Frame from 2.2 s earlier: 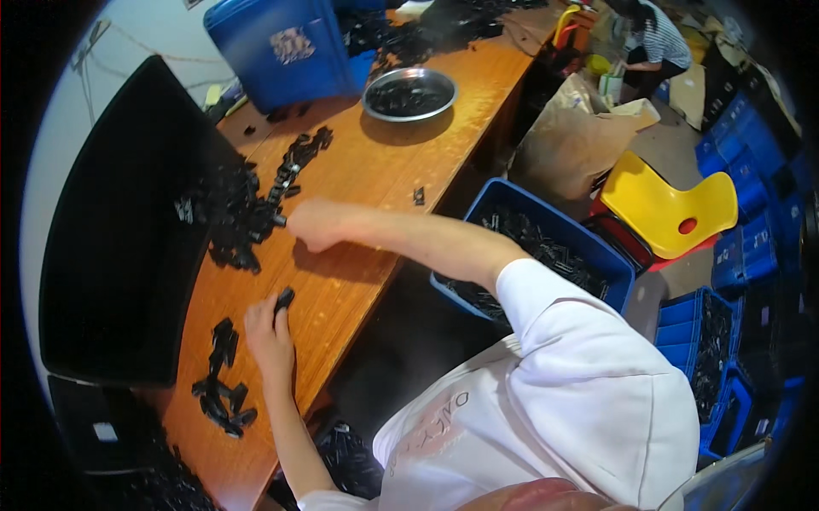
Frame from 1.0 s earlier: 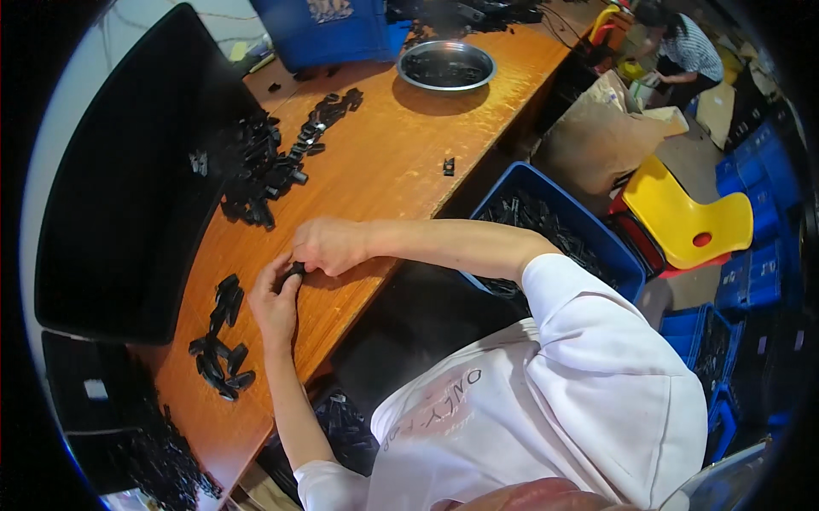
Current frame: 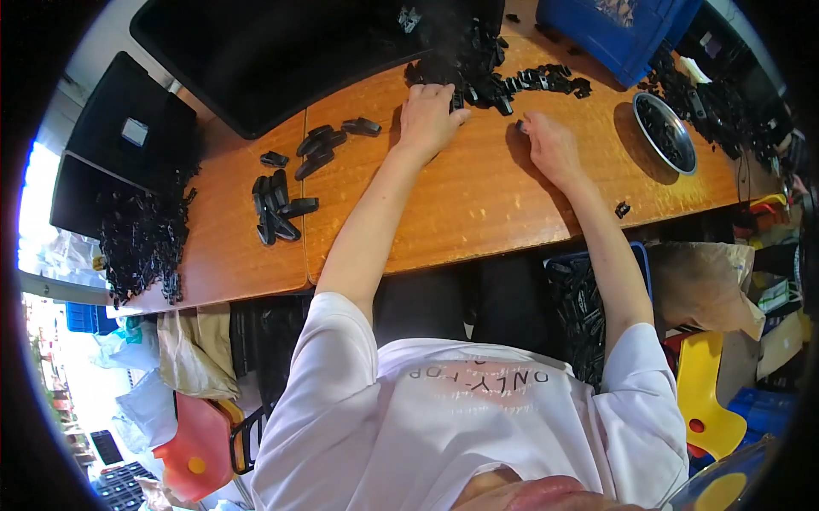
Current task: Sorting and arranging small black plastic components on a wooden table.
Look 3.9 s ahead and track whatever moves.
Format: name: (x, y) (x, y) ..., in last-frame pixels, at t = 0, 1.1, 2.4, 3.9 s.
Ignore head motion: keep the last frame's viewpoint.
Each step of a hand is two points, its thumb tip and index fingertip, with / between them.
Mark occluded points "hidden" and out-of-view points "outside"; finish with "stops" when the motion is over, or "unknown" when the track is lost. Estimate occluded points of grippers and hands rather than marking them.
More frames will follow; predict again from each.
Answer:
long black plastic clip: hidden (454, 187) (341, 164) (341, 164)
left hand: (463, 115)/(451, 88) (446, 191)/(452, 170) (442, 169)/(446, 153) (450, 169)/(454, 151)
right hand: (529, 125)/(528, 124) (491, 178)/(487, 166) (509, 107)/(512, 100) (498, 160)/(492, 143)

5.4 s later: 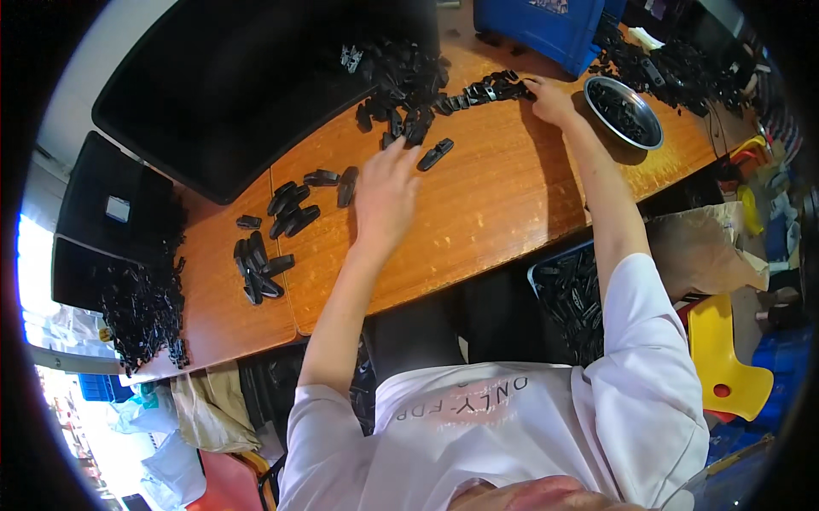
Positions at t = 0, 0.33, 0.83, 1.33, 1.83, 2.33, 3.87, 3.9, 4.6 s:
long black plastic clip: (435, 155) (432, 168) (414, 204) (414, 205) (419, 208) (419, 209) (411, 222) (410, 221) (313, 226)
long black plastic clip: (378, 154) (378, 154) (378, 154) (378, 154) (378, 154) (378, 154) (378, 154) (378, 154) (411, 174)
small black plastic cap: hidden (461, 146) (439, 169) (439, 169) (439, 169) (439, 169) (439, 169) (439, 169) (459, 185)
left hand: (403, 177)/(408, 154) (417, 185)/(425, 171) (405, 214)/(406, 198) (405, 214)/(407, 198) (407, 216)/(411, 199) (407, 218)/(412, 199) (412, 223)/(415, 203) (410, 224)/(413, 204) (408, 195)/(407, 183)
right hand: (537, 93)/(529, 76) (497, 136)/(486, 124) (453, 203)/(438, 184) (470, 208)/(467, 197) (503, 201)/(497, 182) (529, 191)/(523, 178) (441, 220)/(441, 213) (440, 220)/(439, 212) (464, 179)/(463, 173)

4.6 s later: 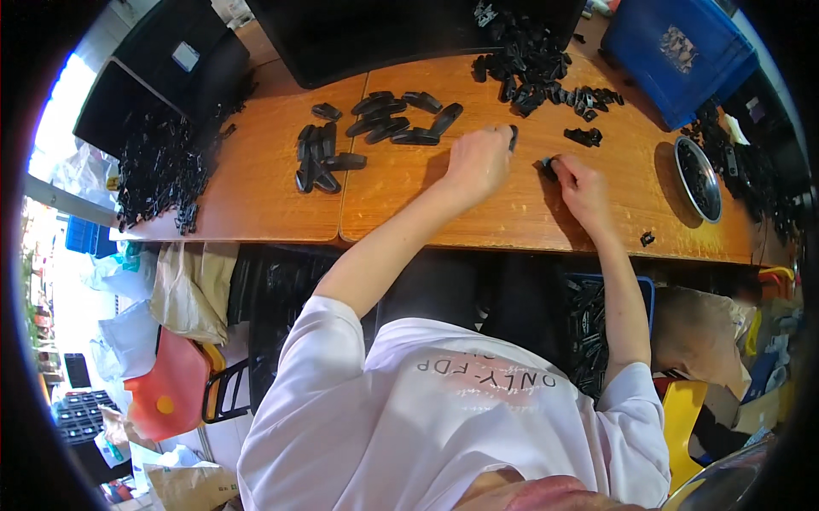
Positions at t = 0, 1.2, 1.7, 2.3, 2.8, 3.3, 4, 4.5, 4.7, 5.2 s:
long black plastic clip: (512, 137) (495, 175) (427, 148) (427, 148) (427, 148) (427, 148) (427, 148) (427, 148) (427, 148) hidden
long black plastic clip: hidden hidden hidden (499, 157) (449, 160) (474, 187) (466, 187) (466, 184) (480, 180) hidden
small black plastic cap: (546, 167) (507, 178) hidden hidden hidden hidden hidden hidden hidden hidden
small black plastic cap: hidden hidden hidden (507, 175) (471, 154) stops
left hand: (501, 154)/(503, 143) (481, 174)/(495, 158) (519, 110)/(525, 88) (494, 167)/(493, 152) (456, 168)/(449, 157) (458, 187)/(472, 171) (466, 196)/(482, 167) (466, 192)/(480, 166) (460, 183)/(470, 164) (422, 137)/(424, 123)
right hand: (554, 164)/(555, 160) (524, 177)/(531, 173) (577, 143)/(576, 130) (556, 172)/(558, 168) (527, 191)/(532, 182) (498, 200)/(503, 190) (497, 192)/(499, 184) (490, 195)/(492, 185) (490, 173)/(490, 165) (491, 148)/(486, 133)

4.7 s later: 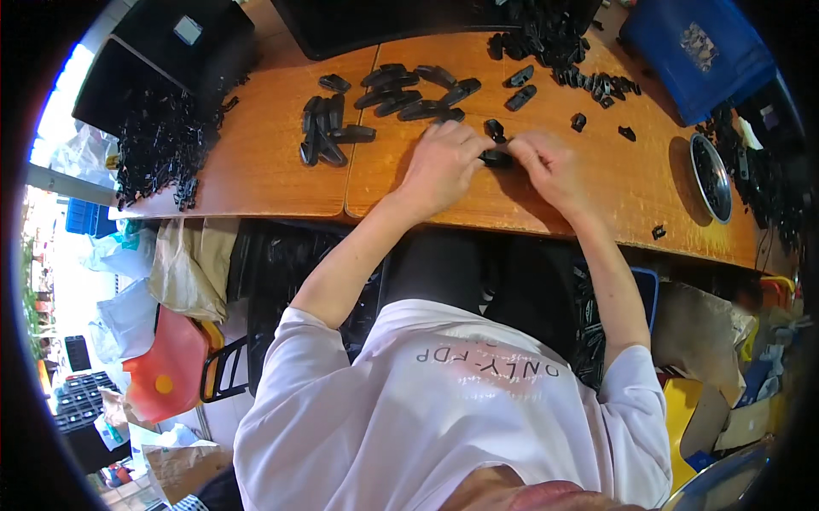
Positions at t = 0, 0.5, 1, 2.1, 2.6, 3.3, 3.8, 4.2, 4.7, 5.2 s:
long black plastic clip: (520, 97) (520, 97) (520, 97) (511, 144) (480, 131) (430, 114) (430, 114) (430, 114) hidden hidden
long black plastic clip: (518, 77) (518, 77) (518, 77) (518, 77) (518, 77) (503, 127) (510, 137) (503, 136) hidden hidden
long black plastic clip: hidden hidden hidden hidden hidden hidden hidden hidden (504, 44) (519, 93)
small black plastic cap: (578, 121) (578, 121) (578, 121) (578, 121) (574, 118) (551, 132) (544, 133) (516, 139) hidden hidden
small black plastic cap: (627, 133) (627, 133) (627, 133) (627, 133) (627, 133) (627, 133) (627, 133) (627, 133) (603, 126) (571, 132)
small black plastic cap: (494, 130) (494, 130) (556, 132) (544, 147) hidden hidden hidden hidden hidden hidden
left hand: (474, 160)/(487, 141) (436, 110)/(439, 96) (424, 95)/(443, 75) (501, 148)/(515, 129) (463, 94)/(471, 73) (501, 117)/(495, 111) (500, 141)/(515, 120) (503, 143)/(520, 120) (453, 58)/(467, 41) (511, 90)/(534, 83)
right hand: (507, 152)/(506, 143) (509, 126)/(504, 111) (545, 138)/(543, 127) (532, 154)/(535, 149) (570, 116)/(581, 118) (553, 135)/(557, 120) (546, 142)/(552, 134) (520, 147)/(525, 142) (609, 135)/(607, 120) (576, 132)/(580, 135)

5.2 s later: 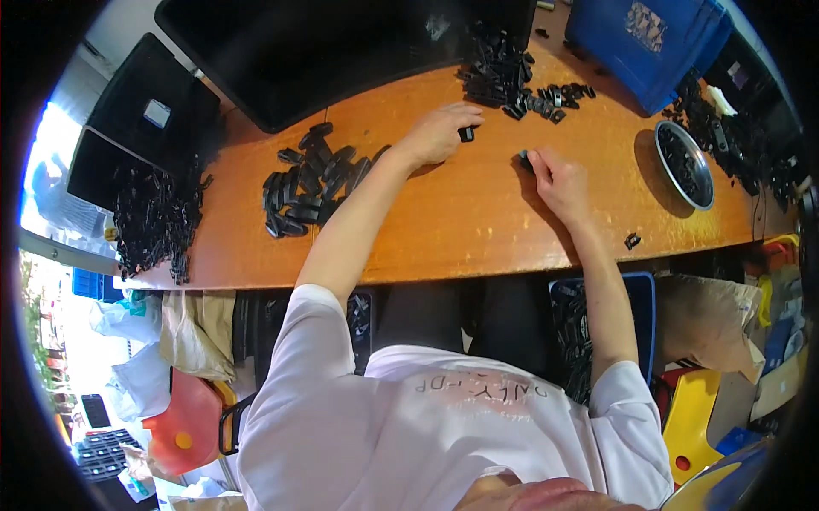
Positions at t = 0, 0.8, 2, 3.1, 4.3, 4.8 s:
long black plastic clip: (467, 132) (478, 186) hidden hidden hidden hidden
small black plastic cap: (525, 160) (502, 184) hidden hidden hidden hidden
left hand: (459, 130)/(481, 117) (469, 191)/(479, 178) (398, 30)/(381, 12) (417, 18)/(399, 14) (466, 99)/(459, 78) (451, 183)/(463, 163)
right hand: (529, 159)/(534, 161) (509, 189)/(511, 181) (587, 75)/(594, 73) (542, 34)/(541, 30) (517, 98)/(513, 87) (526, 179)/(517, 164)

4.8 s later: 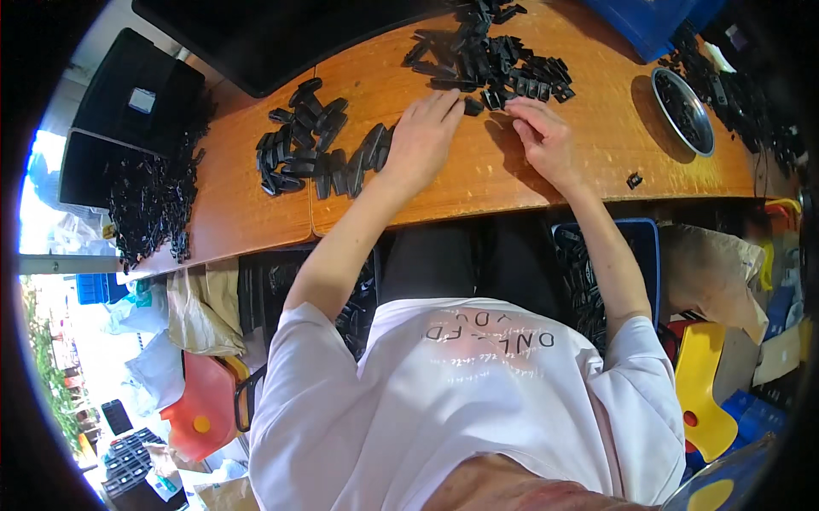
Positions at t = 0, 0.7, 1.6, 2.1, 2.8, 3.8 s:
long black plastic clip: (468, 106) (465, 136) (404, 132) (359, 132) (359, 132) hidden
long black plastic clip: hidden (454, 85) (454, 85) (457, 109) (464, 159) (371, 133)
left hand: (448, 125)/(459, 105) (451, 149)/(460, 124) (404, 106)/(407, 85) (444, 126)/(447, 109) (449, 162)/(456, 146) (442, 102)/(447, 84)
right hand: (524, 118)/(515, 103) (509, 133)/(502, 117) (534, 125)/(532, 115) (523, 141)/(515, 116) (507, 159)/(508, 144) (516, 106)/(519, 89)

